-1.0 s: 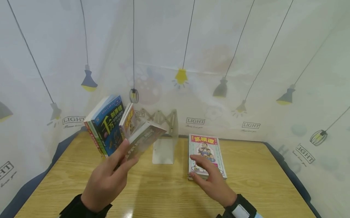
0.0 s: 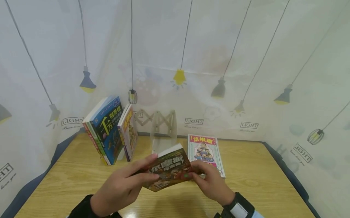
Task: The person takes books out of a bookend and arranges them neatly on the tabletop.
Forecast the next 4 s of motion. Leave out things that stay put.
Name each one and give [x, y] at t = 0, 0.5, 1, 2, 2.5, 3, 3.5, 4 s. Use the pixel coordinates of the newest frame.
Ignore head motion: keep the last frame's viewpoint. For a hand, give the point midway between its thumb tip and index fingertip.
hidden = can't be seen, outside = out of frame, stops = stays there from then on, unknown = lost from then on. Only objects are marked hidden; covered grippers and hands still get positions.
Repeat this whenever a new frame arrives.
brown illustrated detective book: [167, 170] [172, 160] [195, 141] [205, 153] stops
left hand: [154, 173] [152, 157] [149, 158] [147, 157] [149, 158] stops
right hand: [186, 168] [194, 164] [211, 154] [220, 155] [216, 151] [196, 152] [188, 156] [184, 158]

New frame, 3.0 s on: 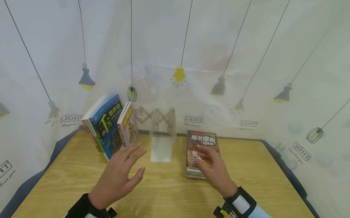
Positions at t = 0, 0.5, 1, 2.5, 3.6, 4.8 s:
lavender book with yellow and red title: [130, 127] [130, 127] [130, 127] [132, 125] [133, 130] [137, 136]
left hand: [148, 156] [148, 157] [150, 157] [137, 118] [134, 120] [134, 141]
right hand: [195, 150] [187, 154] [184, 156] [187, 158] unknown

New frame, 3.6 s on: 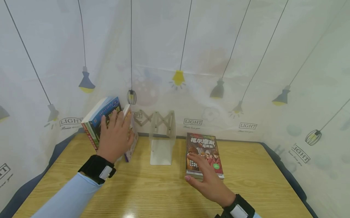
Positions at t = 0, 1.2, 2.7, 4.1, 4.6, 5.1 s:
lavender book with yellow and red title: [133, 132] [136, 139] [172, 170] [207, 143] [203, 153] [203, 154]
left hand: [134, 122] [134, 144] [155, 172] [152, 161] stops

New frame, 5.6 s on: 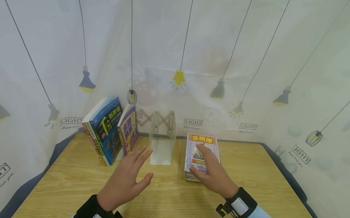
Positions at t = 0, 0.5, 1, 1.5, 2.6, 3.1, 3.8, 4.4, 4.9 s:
purple and yellow book: [129, 130] [129, 130] [129, 130] [129, 130] [131, 133] [129, 133] [127, 134] [128, 138] [135, 149]
left hand: [155, 159] [158, 157] [153, 145] [137, 111] [133, 117] [126, 119] [128, 127] [126, 134] [130, 143]
right hand: [192, 153] [182, 156] [182, 158] [181, 158] [180, 159] [180, 158] [180, 160] [183, 159] [182, 159]

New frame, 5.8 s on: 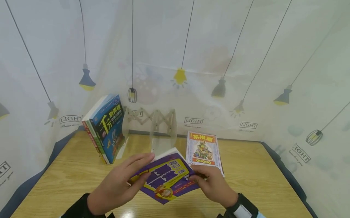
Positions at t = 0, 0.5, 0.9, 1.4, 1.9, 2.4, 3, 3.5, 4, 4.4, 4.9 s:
purple and yellow book: [166, 177] [200, 147] [206, 149] stops
blue book with cartoon rabbit: [109, 128] [109, 128] [109, 128] [109, 128] [109, 128] [109, 128] [109, 128] [109, 128] [112, 129] [112, 128] [117, 122]
left hand: [153, 163] [146, 159] [146, 160] [147, 161] [150, 160] [153, 160] [123, 114] [111, 106] [115, 110] [111, 112] [116, 113]
right hand: [187, 170] [213, 155] [219, 153] [219, 152] [205, 151] [186, 161] [189, 163] [188, 164] [184, 165] stops

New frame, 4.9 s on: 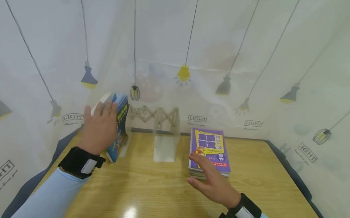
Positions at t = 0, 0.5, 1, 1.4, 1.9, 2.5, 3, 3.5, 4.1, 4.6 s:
blue book with cartoon rabbit: [119, 127] [119, 128] [116, 129] [115, 131] [109, 139] [130, 137] [156, 165] [161, 166] [155, 181] [152, 188]
left hand: [118, 112] [115, 114] [111, 117] [110, 127] [96, 132] [114, 130] [143, 147] [139, 133] [132, 134] [133, 136]
right hand: [187, 164] [189, 164] [187, 163] [189, 164] [190, 162] [190, 151] [180, 159] [181, 167] [173, 179] [170, 189]

